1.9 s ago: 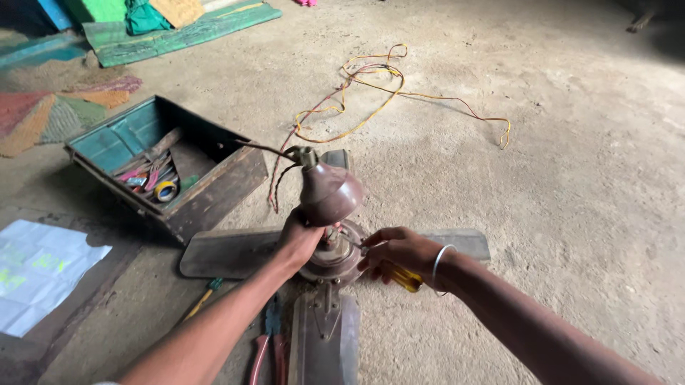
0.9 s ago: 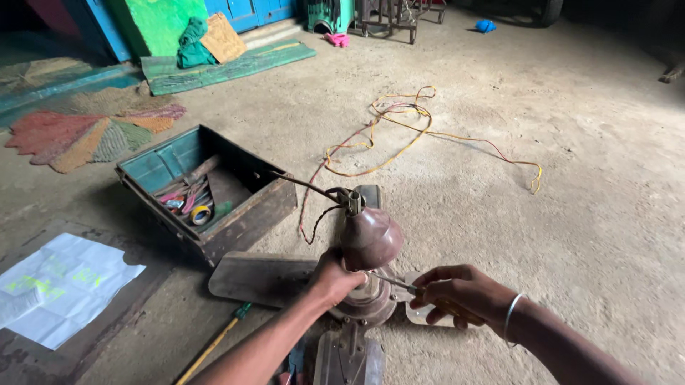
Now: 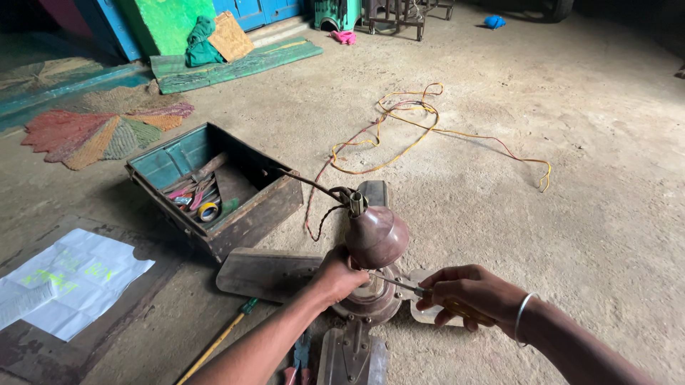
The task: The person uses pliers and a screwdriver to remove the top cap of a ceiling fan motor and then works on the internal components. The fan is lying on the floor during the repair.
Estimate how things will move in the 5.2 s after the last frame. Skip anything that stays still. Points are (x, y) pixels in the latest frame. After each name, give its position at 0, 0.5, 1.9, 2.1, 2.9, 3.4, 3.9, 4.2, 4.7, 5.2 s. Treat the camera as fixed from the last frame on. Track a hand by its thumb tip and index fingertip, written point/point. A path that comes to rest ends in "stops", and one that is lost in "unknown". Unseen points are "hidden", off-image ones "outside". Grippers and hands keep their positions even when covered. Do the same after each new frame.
yellow-handled screwdriver: (430, 295) (433, 297) (436, 306) (430, 306) (426, 308) (425, 308) (430, 307) (425, 313) stops
left hand: (367, 279)/(368, 256) (366, 281)/(370, 258) (363, 283)/(365, 260) (361, 278)/(365, 257) (357, 275)/(360, 260) (359, 274)/(358, 259) (366, 276)/(359, 256) (360, 276)/(354, 255) (358, 276)/(356, 258) (359, 277)/(357, 260)
right hand: (431, 288)/(423, 294) (434, 290)/(426, 296) (436, 322)/(427, 299) (433, 324)/(429, 310) (428, 309)/(421, 313) (425, 315)/(417, 304) (427, 321)/(423, 302) (432, 314)/(422, 315) (432, 319)/(420, 312) (421, 326)/(422, 306)

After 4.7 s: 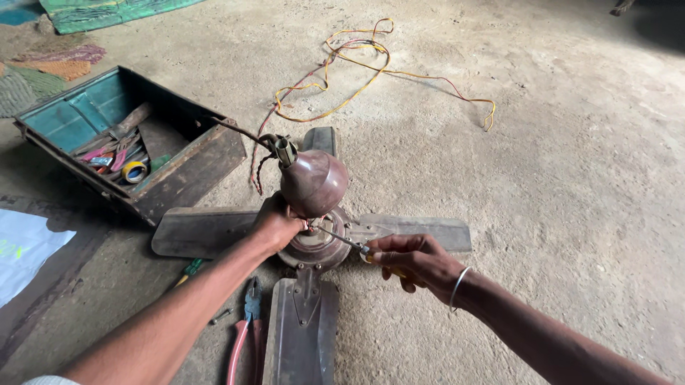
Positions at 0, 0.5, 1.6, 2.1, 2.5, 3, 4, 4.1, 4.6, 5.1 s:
right hand: (377, 258)/(367, 254) (367, 267)/(369, 247) (372, 258)/(370, 243) (379, 246)/(372, 253) (378, 253)/(374, 244) (381, 240)/(373, 252) (383, 238)/(375, 255) (382, 239)/(378, 254) (381, 231)/(380, 252) (376, 248)/(379, 243)

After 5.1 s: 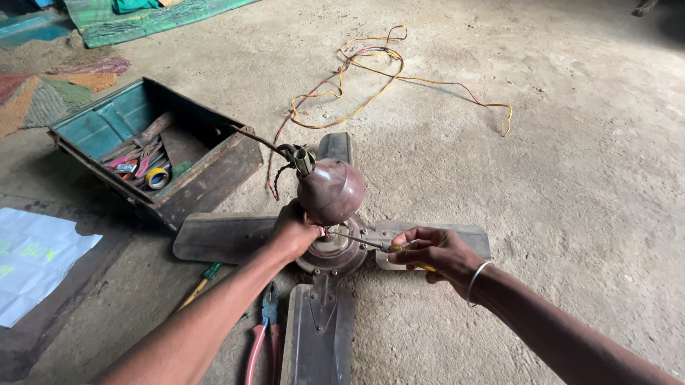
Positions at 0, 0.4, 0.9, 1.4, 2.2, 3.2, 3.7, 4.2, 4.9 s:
right hand: (395, 256)/(397, 251) (395, 252)/(394, 262) (398, 239)/(395, 266) (394, 245)/(392, 250) (393, 240)/(389, 258) (384, 253)/(385, 267) (394, 255)/(385, 249) (397, 241)/(397, 257) (396, 238)/(399, 248)

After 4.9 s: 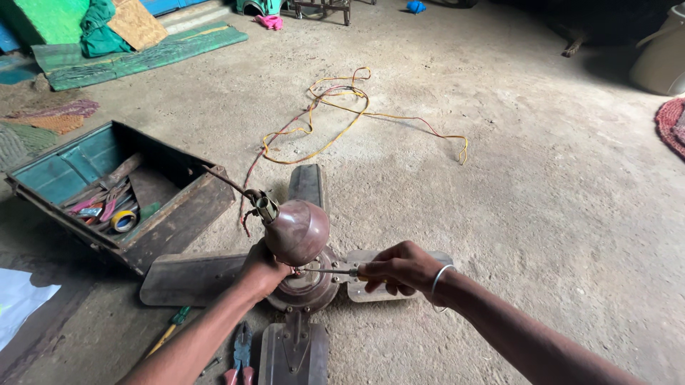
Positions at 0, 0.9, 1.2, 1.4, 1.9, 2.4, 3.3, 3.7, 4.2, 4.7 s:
yellow-handled screwdriver: (361, 273) (362, 275) (358, 276) (360, 277) (359, 284) (361, 282) (356, 283) stops
right hand: (364, 271)/(369, 281) (363, 289)/(368, 277) (360, 275)/(364, 283) (363, 281)/(363, 281) (357, 286)/(360, 291) (359, 293)/(359, 283) (359, 285)/(359, 293) (364, 288)/(362, 289) (363, 288)/(358, 291) (365, 290)/(366, 291)

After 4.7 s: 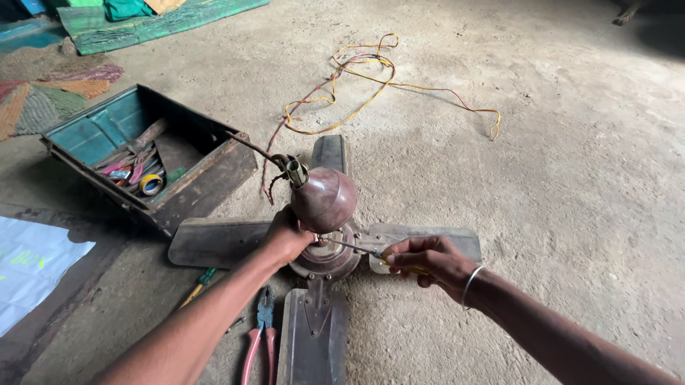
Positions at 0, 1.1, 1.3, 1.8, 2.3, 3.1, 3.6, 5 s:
left hand: (314, 231)/(312, 218) (320, 230)/(313, 206) (319, 233)/(303, 216) (321, 227)/(301, 224) (328, 239)/(320, 232) (313, 231)/(305, 227) (311, 226)/(307, 228) (314, 228)/(305, 222)
right hand: (391, 261)/(391, 262) (383, 271)/(390, 259) (385, 267)/(390, 257) (387, 264)/(392, 253) (388, 261)/(393, 252) (389, 253)/(382, 261) (384, 267)/(381, 258) (385, 254)/(373, 270)

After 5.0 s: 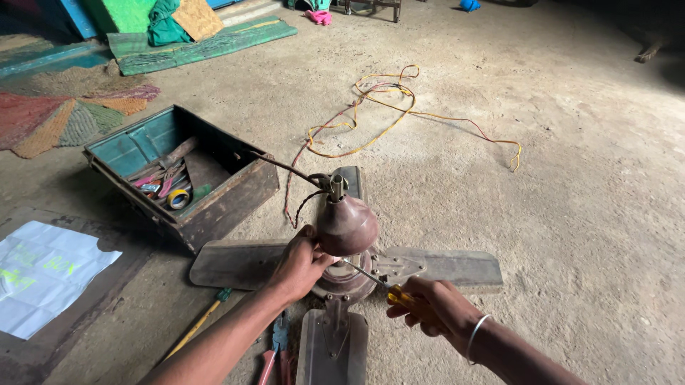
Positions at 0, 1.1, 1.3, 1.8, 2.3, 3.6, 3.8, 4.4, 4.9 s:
left hand: (336, 251)/(326, 245) (338, 255)/(338, 249) (342, 254)/(343, 247) (337, 251)/(337, 248) (339, 256)/(332, 254) (341, 265)/(331, 258) (346, 273)/(338, 263) (333, 264)/(335, 263) (333, 264)/(334, 257)
right hand: (405, 281)/(393, 298) (401, 298)/(394, 304) (399, 293)/(389, 299) (393, 297)/(385, 300) (397, 298)/(391, 298) (410, 290)/(401, 296) stops

